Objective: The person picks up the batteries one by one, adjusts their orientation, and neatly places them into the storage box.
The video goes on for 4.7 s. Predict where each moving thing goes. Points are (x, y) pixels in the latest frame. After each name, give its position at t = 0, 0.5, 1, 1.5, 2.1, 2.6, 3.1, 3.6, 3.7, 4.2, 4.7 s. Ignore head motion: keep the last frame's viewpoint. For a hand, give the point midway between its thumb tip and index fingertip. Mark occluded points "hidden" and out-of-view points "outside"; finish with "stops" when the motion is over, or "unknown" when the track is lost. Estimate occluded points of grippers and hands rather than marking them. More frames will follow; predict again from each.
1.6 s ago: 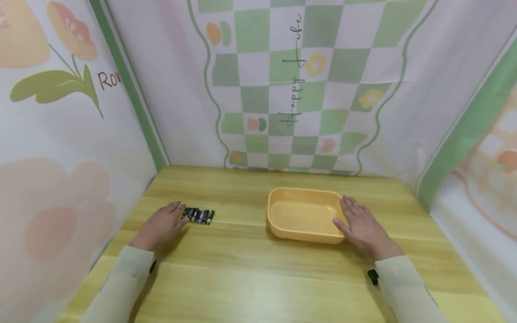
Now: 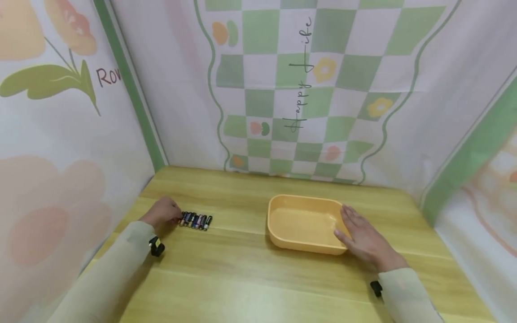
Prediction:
black and gold battery: (179, 219) (181, 217) (178, 217) (173, 213) (179, 208) (206, 205) (224, 206) (244, 205) (246, 204) (255, 203) (266, 199)
left hand: (190, 218) (188, 218) (187, 217) (184, 215) (191, 206) (217, 203) (235, 203) (255, 203) (257, 203) (267, 201) (277, 198)

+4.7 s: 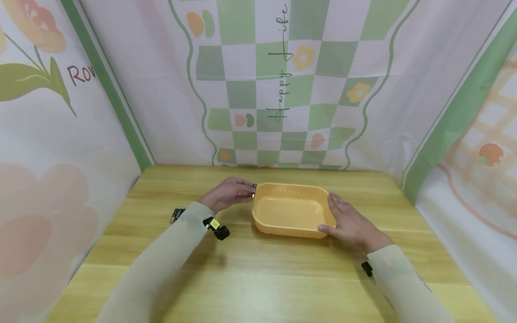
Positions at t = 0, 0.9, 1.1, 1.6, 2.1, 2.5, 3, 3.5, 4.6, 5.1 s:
black and gold battery: (254, 190) (270, 192) (274, 193) (282, 193) (288, 197) (294, 202) (303, 206) (310, 208) (320, 215) (319, 215)
left hand: (265, 189) (281, 189) (284, 190) (293, 191) (301, 195) (307, 200) (315, 205) (322, 207) (332, 212) (331, 214)

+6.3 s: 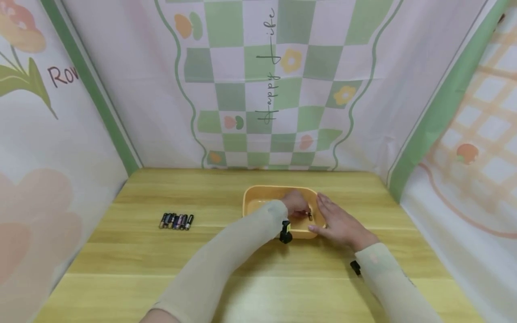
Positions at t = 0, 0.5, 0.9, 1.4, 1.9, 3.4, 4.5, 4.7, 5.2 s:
left hand: (319, 211) (316, 206) (309, 201) (297, 198) (282, 195) (232, 195) (187, 198) (183, 201) (170, 205)

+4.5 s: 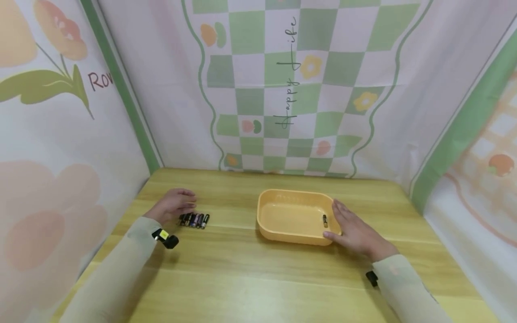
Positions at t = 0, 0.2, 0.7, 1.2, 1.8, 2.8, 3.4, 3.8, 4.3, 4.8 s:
left hand: (205, 197) (201, 199) (189, 202) (190, 208) (191, 212) (193, 214) (193, 215) (192, 215) (189, 217) (187, 217)

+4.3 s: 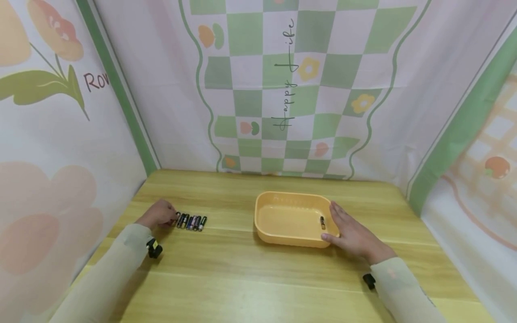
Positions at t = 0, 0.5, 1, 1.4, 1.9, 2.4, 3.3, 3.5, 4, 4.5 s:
black and silver battery: (176, 219) (175, 219) (173, 217) (173, 216) (175, 215) (180, 211) (193, 198) (196, 198) (201, 193) (208, 192)
left hand: (186, 219) (184, 219) (185, 216) (185, 215) (187, 214) (191, 208) (204, 196) (206, 195) (213, 190) (220, 189)

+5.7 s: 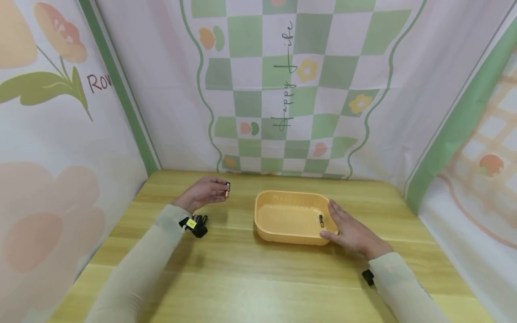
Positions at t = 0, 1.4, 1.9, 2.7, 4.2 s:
black and silver battery: (227, 189) (251, 193) (257, 195) (272, 199) (297, 207)
left hand: (239, 186) (263, 190) (270, 192) (285, 196) (309, 204)

